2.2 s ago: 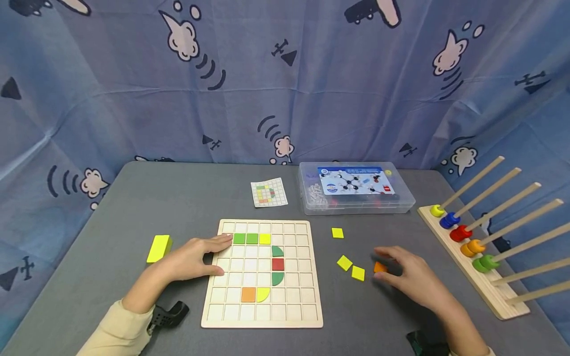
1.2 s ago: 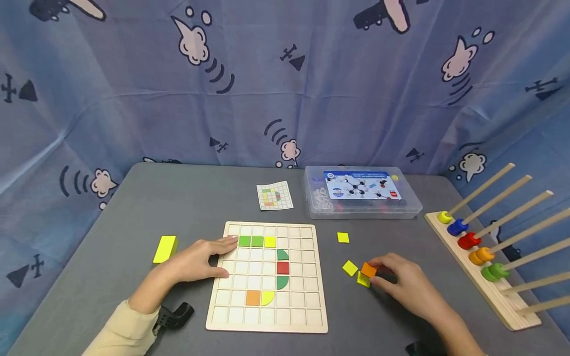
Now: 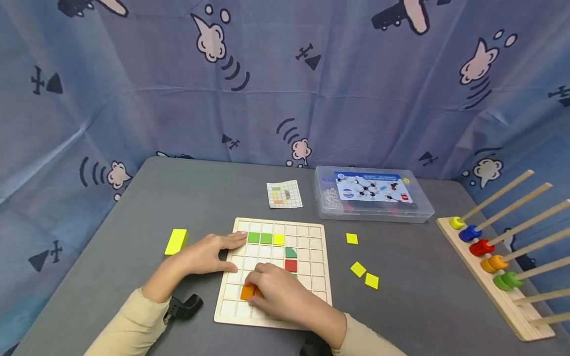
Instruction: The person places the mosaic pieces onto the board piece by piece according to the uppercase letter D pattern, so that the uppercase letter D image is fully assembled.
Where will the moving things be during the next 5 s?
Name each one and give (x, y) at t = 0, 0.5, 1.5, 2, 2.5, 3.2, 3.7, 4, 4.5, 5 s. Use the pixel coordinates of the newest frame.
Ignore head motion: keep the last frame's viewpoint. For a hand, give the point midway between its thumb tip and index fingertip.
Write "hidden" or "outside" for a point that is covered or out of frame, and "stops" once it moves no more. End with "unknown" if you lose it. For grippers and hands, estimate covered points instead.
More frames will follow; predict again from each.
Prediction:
yellow square tile: (371, 281) (371, 281) (371, 281) (372, 280) (364, 273) (299, 275) (256, 274) (248, 276) stops
right hand: (258, 293) (258, 292) (369, 275) (379, 280) (371, 273) (308, 276) (265, 276) (258, 278) (259, 279) (305, 264)

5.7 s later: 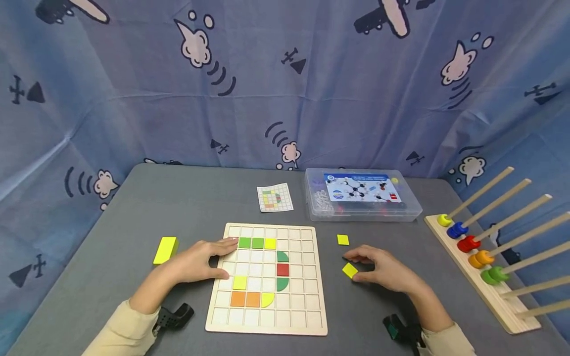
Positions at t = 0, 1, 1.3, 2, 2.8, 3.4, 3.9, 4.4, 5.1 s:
yellow square tile: (350, 270) (340, 263) (315, 261) (249, 264) (242, 268) stops
yellow square tile: (343, 239) (343, 239) (343, 239) (343, 239) (343, 239) (343, 239) (343, 239) (343, 240) (326, 239)
right hand: (356, 265) (348, 262) (323, 262) (259, 265) (251, 270) (283, 253) (331, 237) (351, 236) (338, 239)

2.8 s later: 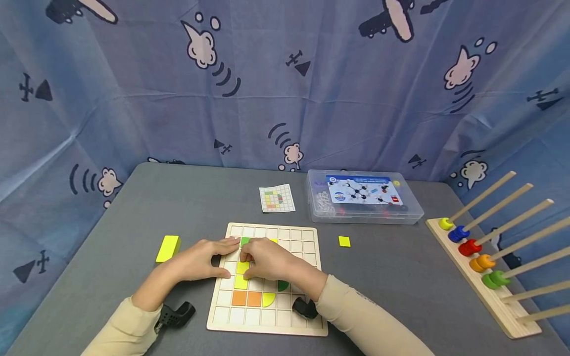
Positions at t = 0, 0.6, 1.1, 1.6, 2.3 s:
yellow square tile: (345, 241) (345, 241) (345, 241) (344, 241) (328, 240)
right hand: (253, 270) (284, 253) (333, 238) (352, 238) (340, 241)

